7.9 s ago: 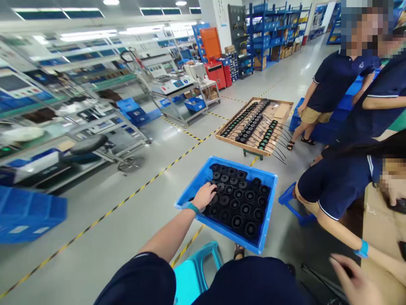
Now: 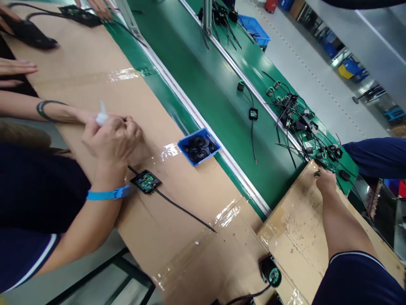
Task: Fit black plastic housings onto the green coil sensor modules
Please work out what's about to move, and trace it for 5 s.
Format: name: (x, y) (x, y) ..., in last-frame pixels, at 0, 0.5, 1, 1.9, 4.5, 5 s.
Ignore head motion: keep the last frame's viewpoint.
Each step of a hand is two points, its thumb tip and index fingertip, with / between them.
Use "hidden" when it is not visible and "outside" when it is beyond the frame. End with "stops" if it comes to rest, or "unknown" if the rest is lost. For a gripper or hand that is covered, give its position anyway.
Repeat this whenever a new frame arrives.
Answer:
green coil sensor module with cable: (253, 114) (253, 114) (253, 114) (266, 119) (270, 141) hidden
right hand: (318, 176)/(319, 169) (307, 145)/(313, 141) (294, 141)/(299, 139) (270, 132)/(276, 129) (277, 148)/(282, 145) unknown

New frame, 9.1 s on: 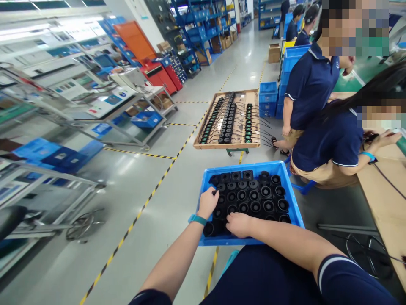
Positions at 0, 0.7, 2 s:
left hand: (219, 191)/(217, 194) (227, 192)/(222, 196) (227, 191)/(224, 192)

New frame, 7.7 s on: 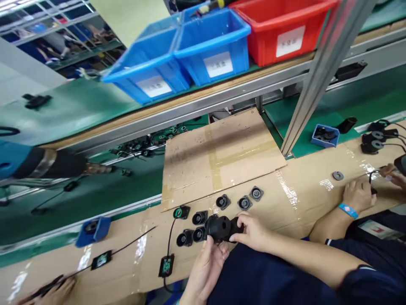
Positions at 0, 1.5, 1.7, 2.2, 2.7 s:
black plastic housing: (219, 228) (231, 226) (232, 228) (234, 226) hidden
small black cap nut: (239, 225) (244, 230) (244, 230) (246, 226) (273, 211)
left hand: (211, 234)/(220, 228) (229, 232)/(230, 228) (233, 231)/(232, 226) (233, 227)/(235, 227) unknown
right hand: (232, 241)/(240, 230) (235, 238)/(238, 230) (235, 236)/(239, 228) (236, 234)/(242, 228) (263, 212)/(272, 217)

